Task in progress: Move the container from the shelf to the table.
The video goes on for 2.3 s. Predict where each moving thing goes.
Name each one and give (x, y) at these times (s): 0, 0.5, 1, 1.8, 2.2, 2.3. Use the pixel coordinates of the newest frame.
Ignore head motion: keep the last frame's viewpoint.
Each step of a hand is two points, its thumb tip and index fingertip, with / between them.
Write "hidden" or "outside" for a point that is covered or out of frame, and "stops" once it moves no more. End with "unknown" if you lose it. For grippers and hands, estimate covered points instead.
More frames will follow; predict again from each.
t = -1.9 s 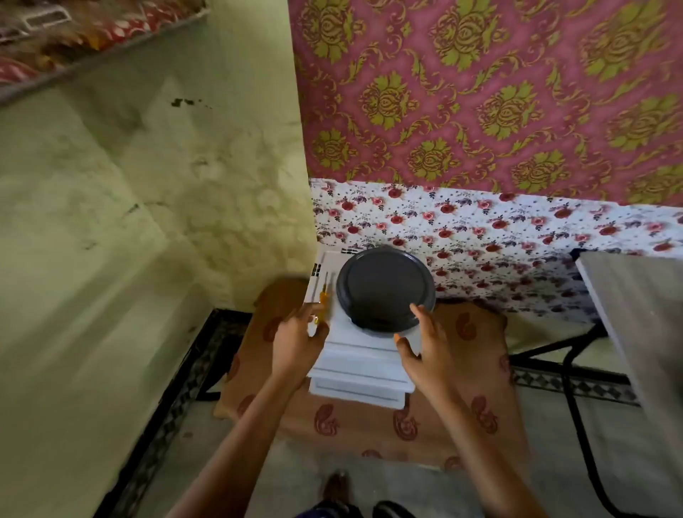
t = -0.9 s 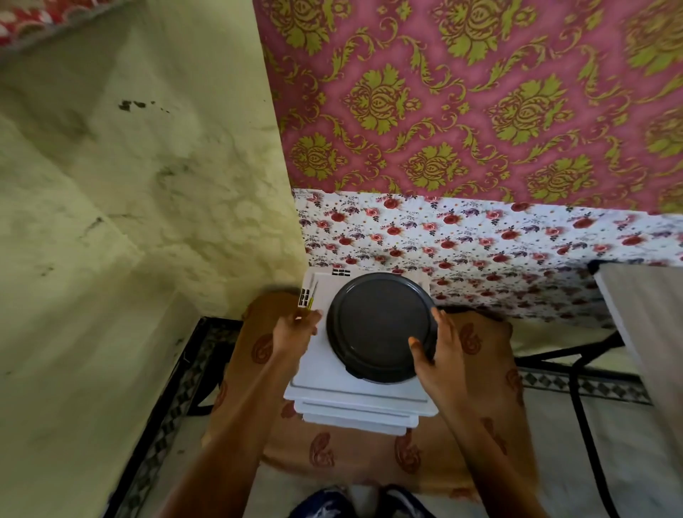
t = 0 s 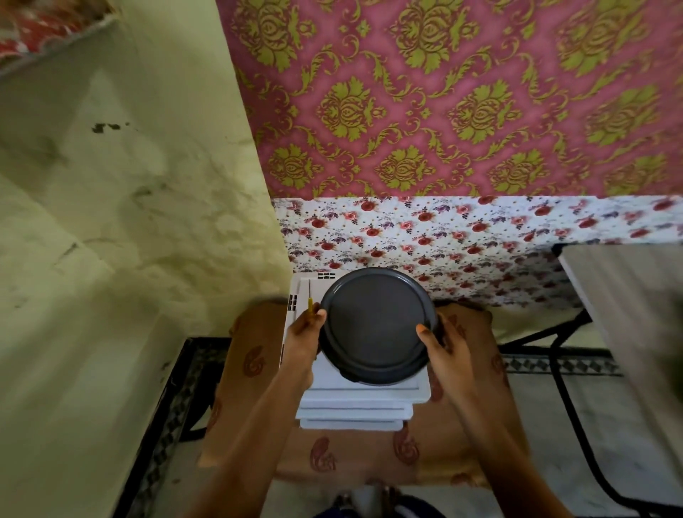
round dark gray lidded container: (378, 326) (479, 371) outside outside outside outside
small yellow screwdriver: (311, 303) (396, 334) (635, 434) outside outside outside
left hand: (323, 309)/(328, 313) (412, 344)/(417, 345) (666, 454)/(660, 450) outside outside outside
right hand: (420, 326)/(422, 314) (532, 375)/(530, 359) outside outside outside outside

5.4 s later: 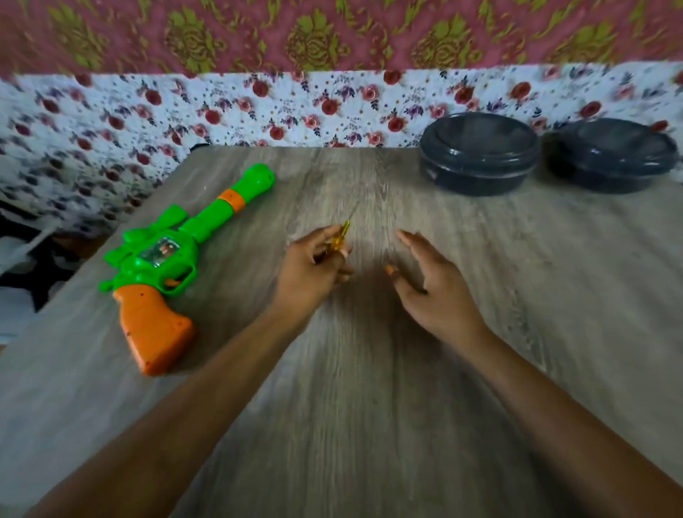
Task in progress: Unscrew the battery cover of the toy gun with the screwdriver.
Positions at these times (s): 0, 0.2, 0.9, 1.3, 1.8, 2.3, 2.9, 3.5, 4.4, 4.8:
small yellow screwdriver: (341, 234) (342, 249) (109, 246) (165, 227) (219, 260) (364, 288) (340, 288) (323, 273) (300, 256) (327, 268)
green and orange toy gun: (165, 251) (165, 251) (165, 251) (180, 243) (236, 271) (389, 298) (424, 297) (402, 263) (375, 230) (441, 209)
left hand: (345, 248)/(346, 224) (339, 272)/(349, 251) (108, 274)/(106, 234) (158, 245)/(163, 229) (227, 272)/(226, 254) (378, 303)/(372, 271) (359, 292)/(351, 308) (372, 290)/(361, 289) (348, 265)/(338, 250) (327, 279)/(334, 257)
right hand: (385, 268)/(394, 226) (392, 275)/(404, 233) (204, 317)/(226, 267) (212, 277)/(231, 243) (312, 301)/(327, 261) (428, 348)/(447, 302) (413, 339)/(443, 305) (402, 333)/(433, 264) (359, 335)/(346, 296) (395, 309)/(398, 266)

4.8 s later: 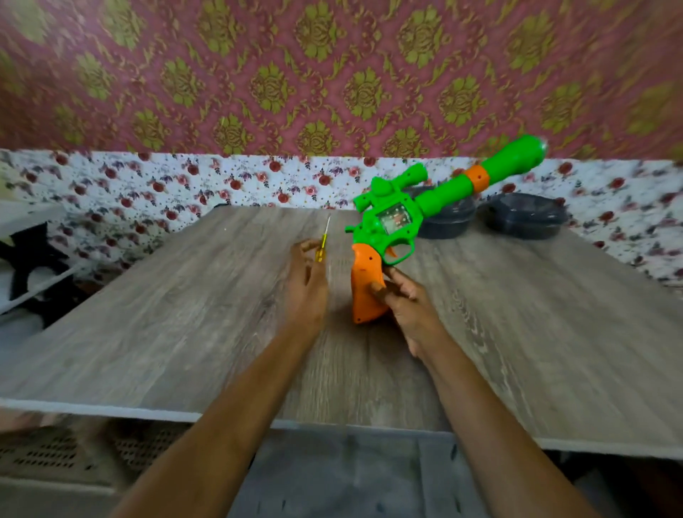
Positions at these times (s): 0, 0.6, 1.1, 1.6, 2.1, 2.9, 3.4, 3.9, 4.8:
small yellow screwdriver: (321, 249) (331, 226) (334, 257) (338, 264) (340, 265) (348, 264) stops
left hand: (321, 253)/(326, 244) (324, 214)/(304, 178) (329, 250)/(318, 220) (335, 251)/(327, 220) (338, 256)/(332, 222) (340, 257)/(346, 222) (353, 260)/(331, 238) (349, 259)/(338, 243) (339, 253)/(338, 233)

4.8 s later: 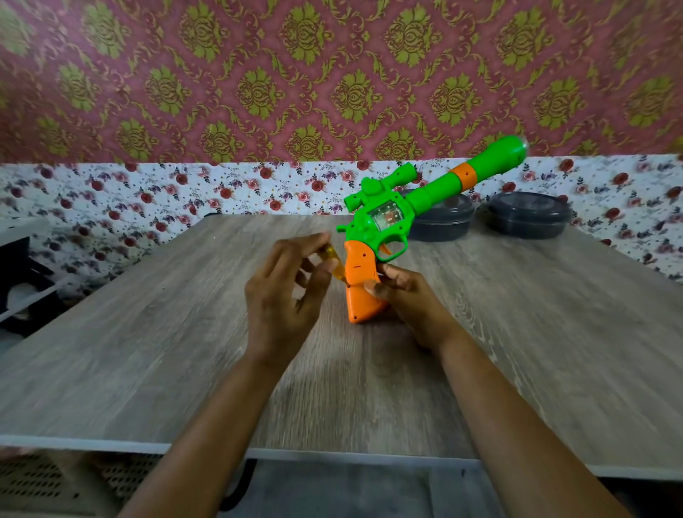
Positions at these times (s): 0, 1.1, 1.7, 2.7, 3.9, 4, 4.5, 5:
small yellow screwdriver: (336, 268) (322, 281) (334, 271) (331, 276) (336, 265) (336, 264) (335, 265) (328, 267)
left hand: (327, 256)/(325, 234) (326, 255)/(304, 246) (328, 255)/(319, 244) (332, 257)/(305, 248) (312, 250)/(323, 223) (313, 251)/(320, 223) (322, 249)/(318, 227) (317, 249)/(304, 245)

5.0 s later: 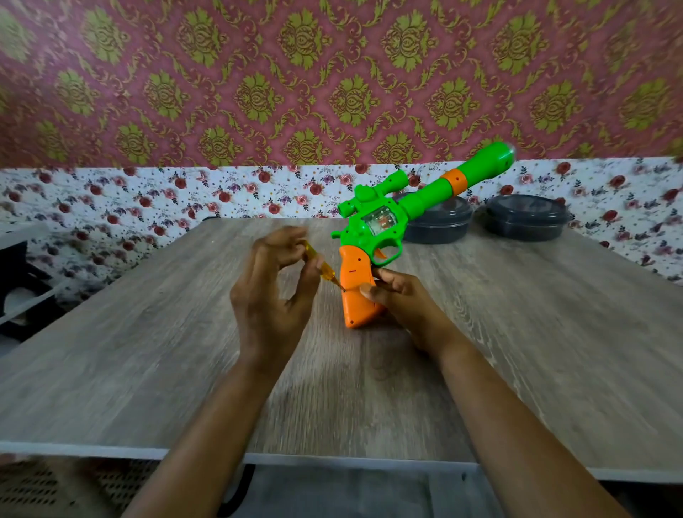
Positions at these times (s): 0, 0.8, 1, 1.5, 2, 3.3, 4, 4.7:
left hand: (314, 252)/(301, 247) (319, 255)/(299, 251) (325, 257)/(318, 241) (326, 255)/(307, 252) (319, 256)/(316, 234) (317, 256)/(323, 230) (319, 259)/(322, 217) (311, 256)/(314, 228)

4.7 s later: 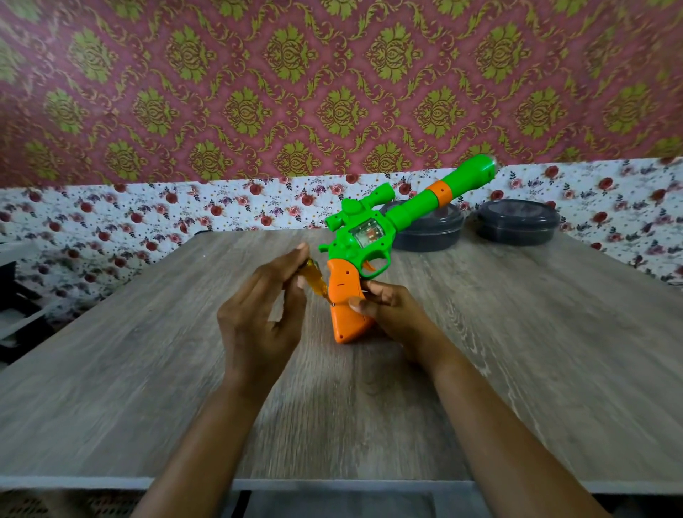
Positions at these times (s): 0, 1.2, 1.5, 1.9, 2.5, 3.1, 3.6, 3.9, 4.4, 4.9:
left hand: (297, 272)/(299, 243) (308, 274)/(284, 268) (304, 275)/(306, 242) (317, 277)/(285, 271) (305, 277)/(301, 249) (306, 278)/(310, 247) (307, 273)/(289, 254) (304, 274)/(304, 241) (309, 276)/(308, 248) (319, 282)/(293, 264)

